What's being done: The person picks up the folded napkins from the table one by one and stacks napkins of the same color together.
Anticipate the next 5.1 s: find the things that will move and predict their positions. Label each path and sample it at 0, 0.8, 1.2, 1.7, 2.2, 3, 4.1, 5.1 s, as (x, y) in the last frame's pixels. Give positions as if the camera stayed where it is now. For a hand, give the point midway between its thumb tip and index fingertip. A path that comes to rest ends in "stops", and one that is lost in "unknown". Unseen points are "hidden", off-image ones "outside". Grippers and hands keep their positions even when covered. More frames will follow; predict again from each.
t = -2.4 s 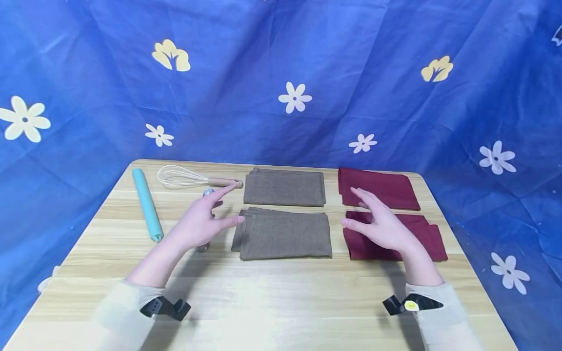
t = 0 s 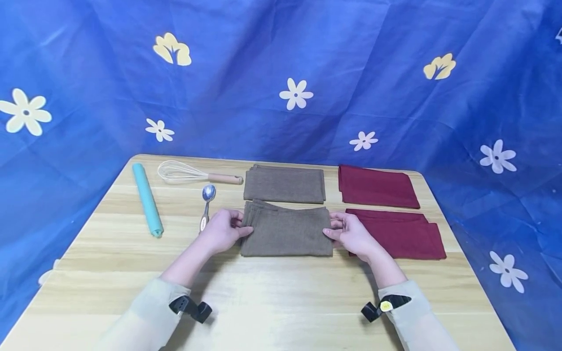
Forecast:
folded gray-brown napkin: (286, 231) (289, 229) (288, 225) (288, 216) (289, 209) (288, 197) (286, 181) (286, 182)
left hand: (233, 228) (231, 223) (230, 218) (229, 210) (232, 202) (231, 190) (234, 175) (237, 177)
right hand: (311, 223) (313, 219) (314, 214) (315, 206) (317, 201) (313, 190) (308, 177) (307, 181)

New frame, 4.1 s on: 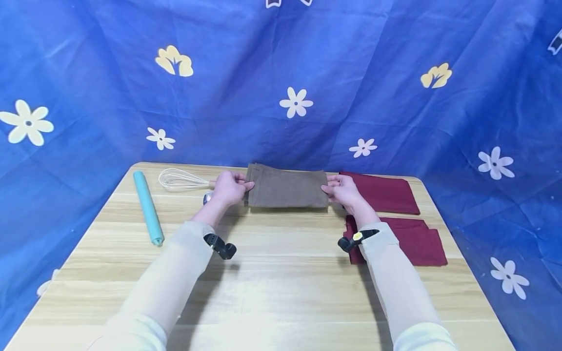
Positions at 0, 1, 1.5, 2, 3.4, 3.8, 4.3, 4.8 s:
left hand: (234, 182) (237, 184) (237, 185) (235, 186) (234, 183) (243, 185) (257, 192) (273, 198)
right hand: (309, 183) (307, 188) (307, 188) (306, 188) (323, 189) (337, 189) (361, 195) (385, 204)

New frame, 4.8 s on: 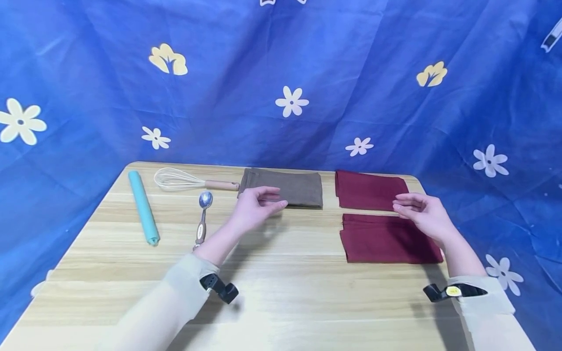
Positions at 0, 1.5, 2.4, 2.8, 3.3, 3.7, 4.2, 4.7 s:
left hand: (270, 198) (316, 223) (334, 232) (339, 234) (336, 233) (338, 233) (339, 230) (339, 221)
right hand: (381, 202) (412, 227) (411, 235) (407, 237) (410, 234) (408, 236) (406, 230) (413, 221)

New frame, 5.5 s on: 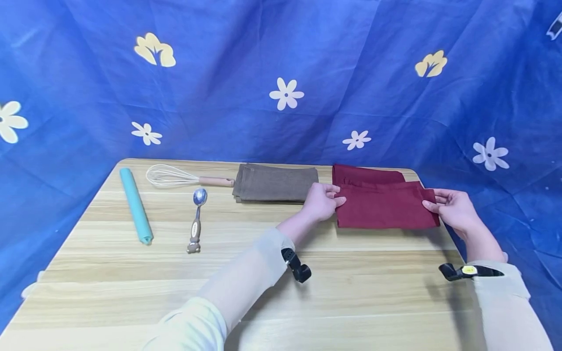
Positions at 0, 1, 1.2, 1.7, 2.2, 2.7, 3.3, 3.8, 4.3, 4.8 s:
folded burgundy napkin: (386, 207) (375, 193) (374, 196) (373, 197) (375, 187) stops
left hand: (330, 195) (322, 182) (322, 184) (323, 192) (325, 183) (324, 188) (325, 185) (325, 187) stops
right hand: (410, 198) (397, 187) stops

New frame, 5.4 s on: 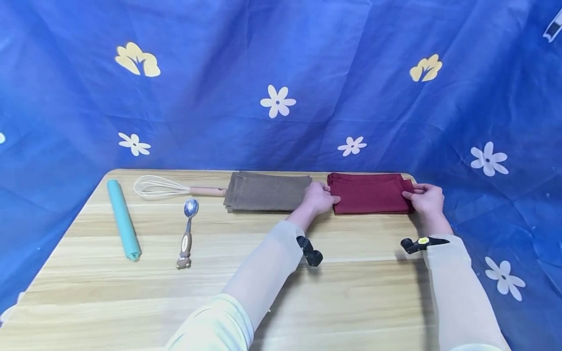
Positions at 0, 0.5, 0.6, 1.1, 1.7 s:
left hand: (321, 195) (316, 178) (315, 173) (306, 159) unknown
right hand: (395, 189) (400, 180) (400, 176) (390, 163) unknown

